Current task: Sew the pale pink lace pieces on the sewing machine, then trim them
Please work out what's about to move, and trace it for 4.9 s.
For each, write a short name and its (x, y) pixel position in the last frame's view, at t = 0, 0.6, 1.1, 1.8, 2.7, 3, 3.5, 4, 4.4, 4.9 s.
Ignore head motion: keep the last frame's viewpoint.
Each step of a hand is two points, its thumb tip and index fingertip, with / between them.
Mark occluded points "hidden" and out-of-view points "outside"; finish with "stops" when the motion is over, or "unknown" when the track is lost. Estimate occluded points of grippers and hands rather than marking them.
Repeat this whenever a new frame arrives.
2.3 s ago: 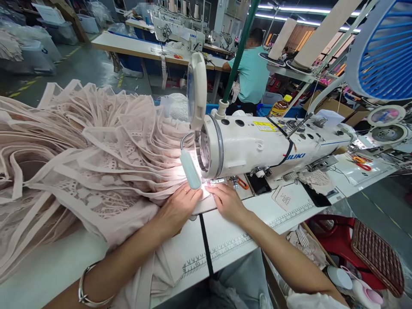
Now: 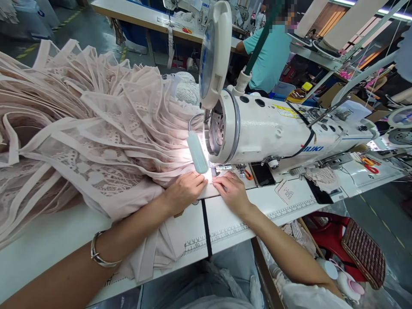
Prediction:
pale pink lace piece: (113, 154) (107, 154) (122, 147) (127, 141) (118, 143) (120, 138) (123, 135) (128, 135) stops
left hand: (202, 184)/(203, 186) (202, 184)/(203, 188) (194, 184)/(205, 184) (202, 176)/(205, 179) (197, 176)/(199, 176) (201, 177)/(200, 177) stops
right hand: (215, 182)/(212, 184) (221, 188)/(209, 185) (221, 184)/(209, 186) (221, 183)/(209, 178) (222, 180)/(212, 174) (222, 177)/(212, 176) (222, 178)/(213, 177) (222, 180)/(210, 176) (221, 181)/(210, 175) (219, 181)/(209, 175)

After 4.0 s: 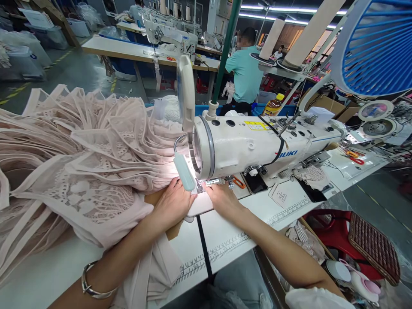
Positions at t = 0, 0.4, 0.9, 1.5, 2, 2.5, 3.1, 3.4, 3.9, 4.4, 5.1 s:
pale pink lace piece: (98, 202) (98, 202) (98, 202) (112, 195) (113, 196) (113, 191) (108, 189) (109, 185) (102, 189) (97, 197) (97, 198)
left hand: (195, 193)/(195, 190) (194, 193)/(194, 190) (194, 193)/(194, 190) (190, 204)/(197, 202) (141, 268)/(125, 291) (176, 217)/(194, 205) (179, 205)/(193, 197) (195, 208)/(204, 198) (192, 209)/(202, 197) (188, 207)/(202, 196) (196, 210)/(205, 199)
right hand: (215, 193)/(204, 189) (214, 193)/(203, 189) (212, 194)/(203, 189) (204, 194)/(203, 192) (162, 298)/(164, 255) (223, 184)/(221, 187) (210, 199)/(208, 191) (216, 196)/(213, 199) (217, 193)/(213, 194) (208, 196)/(208, 193) (208, 205)/(205, 195)

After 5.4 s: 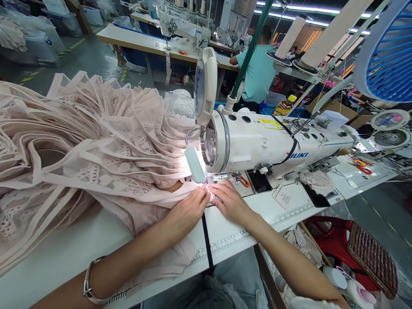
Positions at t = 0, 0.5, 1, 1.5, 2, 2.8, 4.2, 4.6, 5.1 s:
pale pink lace piece: (113, 179) (118, 170) (120, 172) (115, 172) (114, 172) (111, 172) (107, 174) stops
left hand: (202, 202)/(211, 196) (203, 201)/(211, 193) (203, 200)/(211, 190) (203, 197)/(210, 188) (201, 195)/(209, 187) (190, 197)/(202, 191) (194, 196)/(203, 195) (200, 195)/(204, 194) (199, 196)/(204, 196)
right hand: (212, 199)/(206, 190) (215, 189)/(207, 185) (219, 188)/(208, 182) (218, 186)/(206, 182) (220, 187)/(207, 183) (220, 188)/(206, 185) (210, 191)/(213, 196) (213, 189)/(212, 194) (219, 197)/(208, 194)

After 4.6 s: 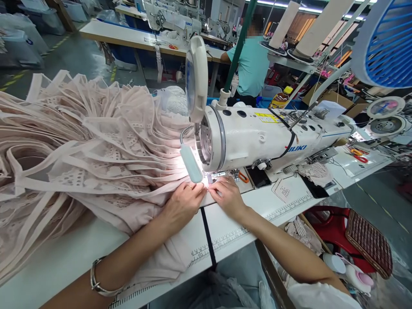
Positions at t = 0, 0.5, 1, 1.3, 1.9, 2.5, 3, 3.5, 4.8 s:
pale pink lace piece: (100, 180) (101, 181) (104, 176) (105, 178) (108, 174) (115, 165) (116, 160) (115, 159) (123, 156)
left hand: (199, 194)/(203, 193) (198, 195)/(203, 195) (191, 194)/(202, 191) (190, 194)/(202, 189) (195, 189)/(202, 184) (198, 183)/(196, 183) (199, 185)/(198, 181) (199, 186)/(200, 179) (199, 185)/(198, 183)
right hand: (213, 187)/(212, 192) (219, 194)/(208, 192) (218, 191)/(207, 193) (218, 190)/(208, 192) (218, 188)/(206, 184) (219, 186)/(208, 182) (219, 182)/(210, 183) (223, 185)/(210, 182) (220, 186)/(207, 180)

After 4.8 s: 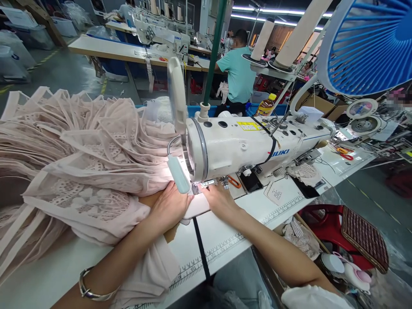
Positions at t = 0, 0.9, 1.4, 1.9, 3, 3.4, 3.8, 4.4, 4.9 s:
pale pink lace piece: (106, 172) (104, 171) (101, 179) (101, 179) hidden hidden hidden hidden hidden
pale pink lace piece: (93, 206) (93, 206) (105, 206) (119, 214) (123, 168) (120, 185) (123, 182) (116, 182) (115, 183)
pile of pale pink lace pieces: (33, 153) (33, 153) (33, 153) outside outside (23, 184) stops
left hand: (190, 194)/(190, 193) (190, 194)/(188, 193) (176, 215)/(185, 210) (60, 202)/(72, 166) (81, 167)/(81, 177) (166, 232)/(171, 226) (181, 220)/(189, 214) (184, 205)/(186, 208) (188, 202)/(192, 204)
right hand: (212, 193)/(199, 188) (207, 192)/(201, 191) (197, 201)/(201, 204) (206, 216)/(199, 219) (200, 220)/(192, 222) (203, 208)/(201, 213) (203, 210)/(202, 206) unknown

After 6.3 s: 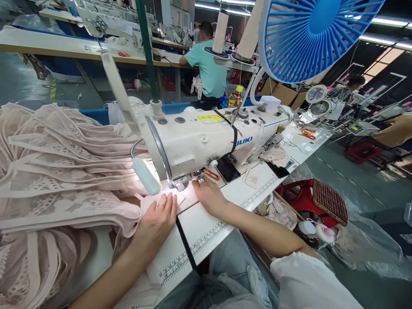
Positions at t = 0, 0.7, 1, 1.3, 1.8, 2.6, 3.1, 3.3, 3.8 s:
left hand: (167, 212)/(177, 197) (165, 207)/(176, 194) (171, 214)/(181, 198) (172, 212)/(180, 197) (168, 206)/(174, 204) (175, 206)/(183, 196) (173, 205)/(182, 194) (174, 204)/(181, 193) (170, 201)/(177, 195)
right hand: (200, 186)/(195, 186) (186, 193)/(186, 191) (188, 193)/(187, 193) (185, 195)/(185, 194) (185, 197)/(180, 193) (191, 190)/(178, 189) (190, 189)/(178, 189) (190, 189)/(179, 189) (193, 189)/(180, 189)

